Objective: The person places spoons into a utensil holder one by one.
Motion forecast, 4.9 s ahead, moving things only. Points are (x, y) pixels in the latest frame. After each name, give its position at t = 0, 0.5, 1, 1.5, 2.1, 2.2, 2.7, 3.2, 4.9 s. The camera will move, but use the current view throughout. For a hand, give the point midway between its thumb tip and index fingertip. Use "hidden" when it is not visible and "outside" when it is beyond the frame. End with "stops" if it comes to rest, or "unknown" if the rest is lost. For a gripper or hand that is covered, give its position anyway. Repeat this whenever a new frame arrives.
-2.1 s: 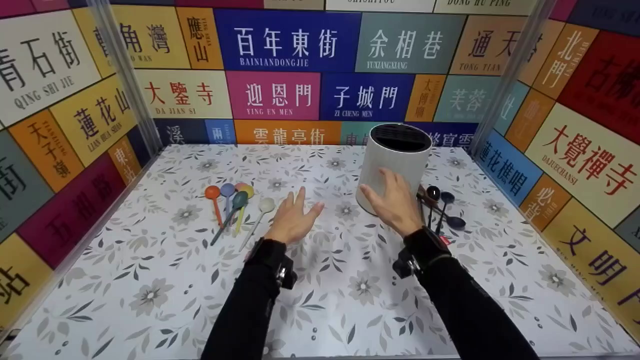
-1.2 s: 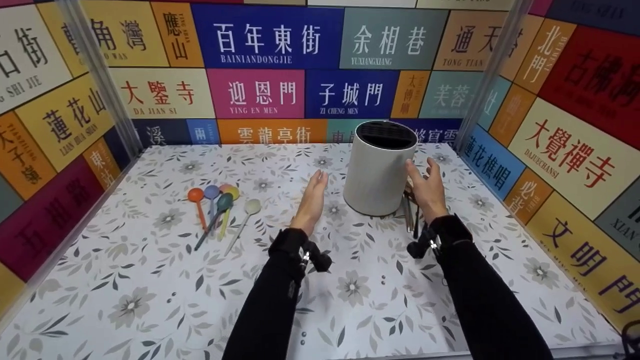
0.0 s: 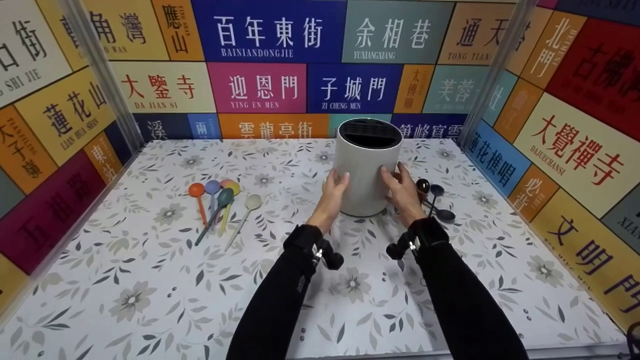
white cylindrical utensil holder with black top: (365, 167) (340, 172) (322, 182) (322, 193) (323, 199) stops
left hand: (346, 166) (321, 164) (302, 165) (303, 177) (298, 152) (300, 150) (300, 153) (305, 157) (303, 156)
right hand: (398, 161) (369, 163) (352, 170) (354, 183) (355, 188) (355, 188) (357, 188) (380, 181) (411, 206)

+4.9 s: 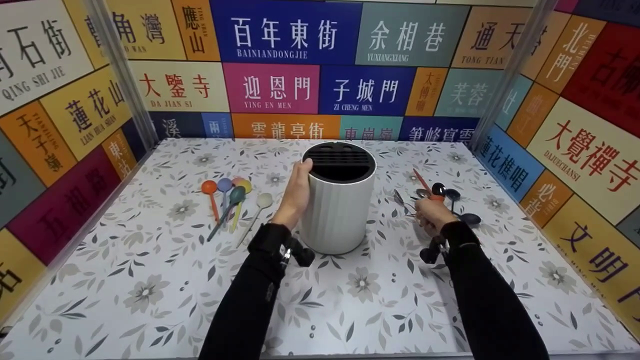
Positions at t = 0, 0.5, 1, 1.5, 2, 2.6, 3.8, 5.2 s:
silver metal spoon: (408, 206) (412, 177) (415, 165) (414, 129) (388, 124) (353, 142) (359, 165) (375, 164)
right hand: (422, 208) (411, 176) (419, 148) (417, 116) (393, 112) (345, 140) (359, 131) (433, 170)

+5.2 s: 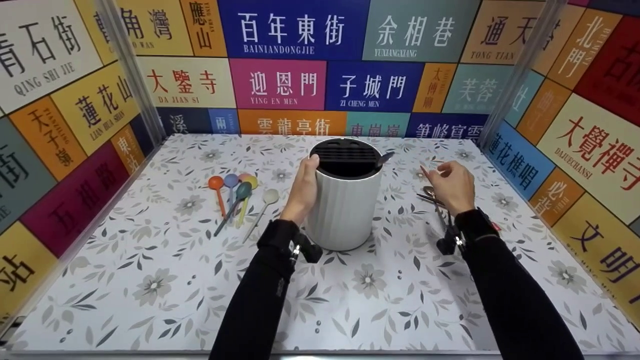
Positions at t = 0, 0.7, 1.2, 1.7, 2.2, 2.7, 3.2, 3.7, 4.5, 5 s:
silver metal spoon: (430, 193) (430, 193) (429, 197) (427, 202) (428, 189) (424, 166) (409, 147) (401, 130) (397, 110) (396, 109)
right hand: (441, 167) (445, 207) (443, 205) (439, 201) (429, 192) (424, 170) (408, 153) (401, 134) (396, 113) (397, 111)

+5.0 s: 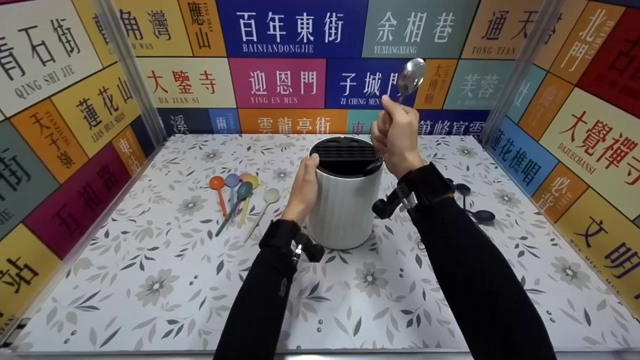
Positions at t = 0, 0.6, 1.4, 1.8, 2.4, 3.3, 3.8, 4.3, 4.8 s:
silver metal spoon: (396, 106) (391, 119) (387, 136) (379, 149) stops
slim silver metal spoon: (430, 199) (430, 199) (430, 199) (430, 199) (430, 199) (430, 199) (430, 199) (430, 199) (440, 217)
right hand: (397, 109) (388, 121) (374, 126) (375, 120) (393, 128) (417, 165) (437, 189) (454, 201) (459, 205)

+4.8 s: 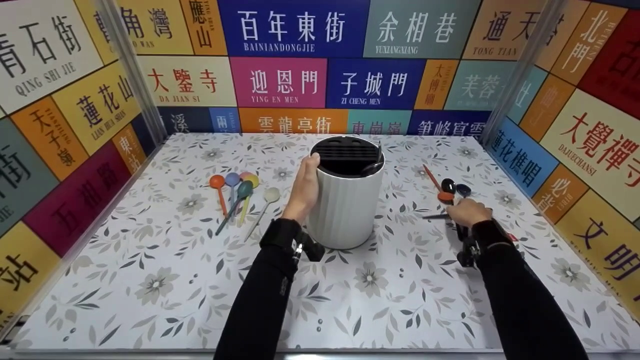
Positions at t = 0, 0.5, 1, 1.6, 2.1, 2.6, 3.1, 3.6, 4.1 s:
dark navy spoon: hidden hidden (468, 203) (453, 188) (417, 177) (414, 178) (401, 162) (417, 131) (417, 118)
slim silver metal spoon: (440, 217) (460, 208) (458, 211) hidden hidden hidden hidden hidden hidden
right hand: (460, 205) (468, 214) (481, 202) (455, 183) (418, 175) (405, 163) (403, 143) (423, 114) (425, 98)

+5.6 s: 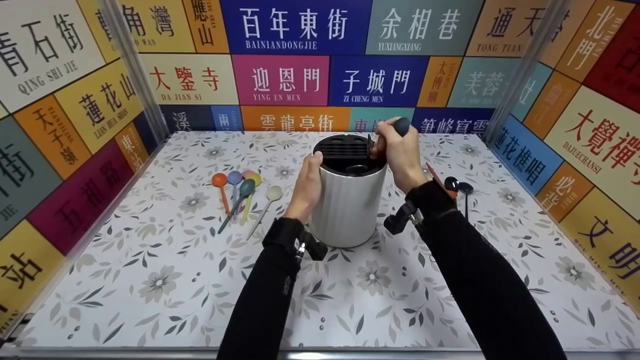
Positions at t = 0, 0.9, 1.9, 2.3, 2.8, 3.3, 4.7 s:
dark navy spoon: (392, 138) (383, 158) stops
right hand: (385, 124) (395, 110) (431, 144) (450, 161) (466, 182) (465, 212) (473, 222)

